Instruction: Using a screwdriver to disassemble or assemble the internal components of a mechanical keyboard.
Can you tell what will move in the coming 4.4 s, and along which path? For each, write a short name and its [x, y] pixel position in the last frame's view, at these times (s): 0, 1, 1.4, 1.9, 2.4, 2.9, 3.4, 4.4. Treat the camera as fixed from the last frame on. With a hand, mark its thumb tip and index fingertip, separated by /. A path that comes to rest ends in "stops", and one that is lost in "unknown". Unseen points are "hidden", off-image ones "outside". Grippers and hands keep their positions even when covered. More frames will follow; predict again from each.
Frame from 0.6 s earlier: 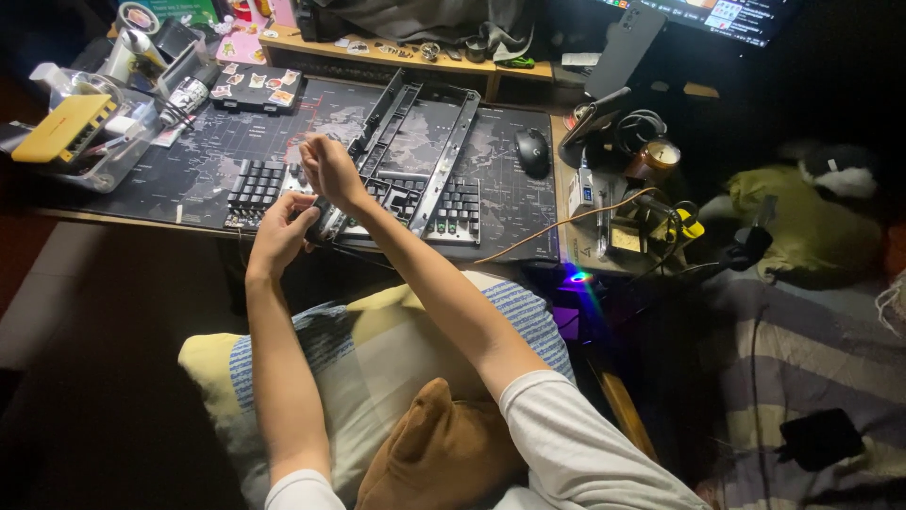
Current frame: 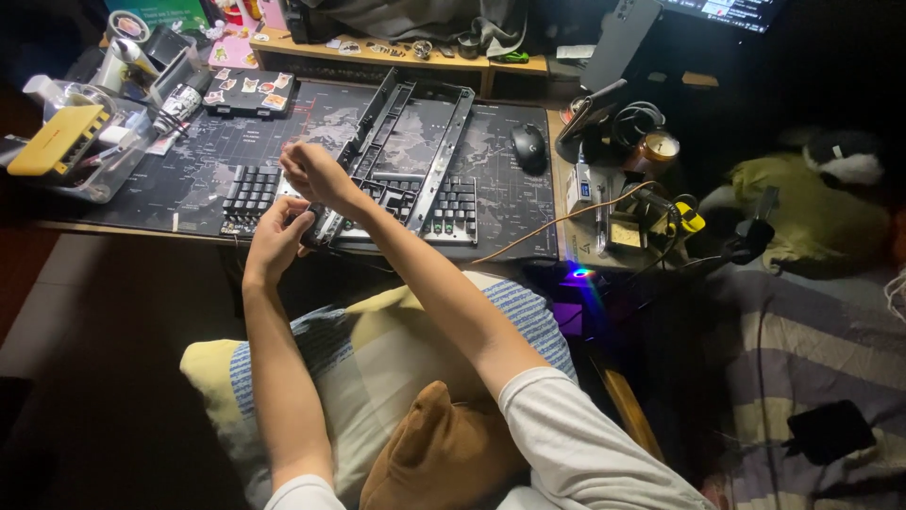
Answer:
small screwdriver: [310, 197] [310, 191] [301, 198] [306, 186] [304, 184] [301, 188] [294, 185] [292, 183]
left hand: [311, 214]/[309, 205] [310, 210]/[308, 204] [309, 205]/[304, 201] [306, 201]/[304, 193] [303, 201]/[302, 193] [302, 200]/[300, 194] [303, 199]/[300, 194] [294, 197]/[297, 195]
right hand: [280, 149]/[306, 166] [299, 127]/[292, 163] [267, 161]/[261, 156] [295, 117]/[313, 150] [295, 124]/[309, 148] [293, 124]/[288, 160] [271, 132]/[272, 160] [277, 117]/[293, 150]

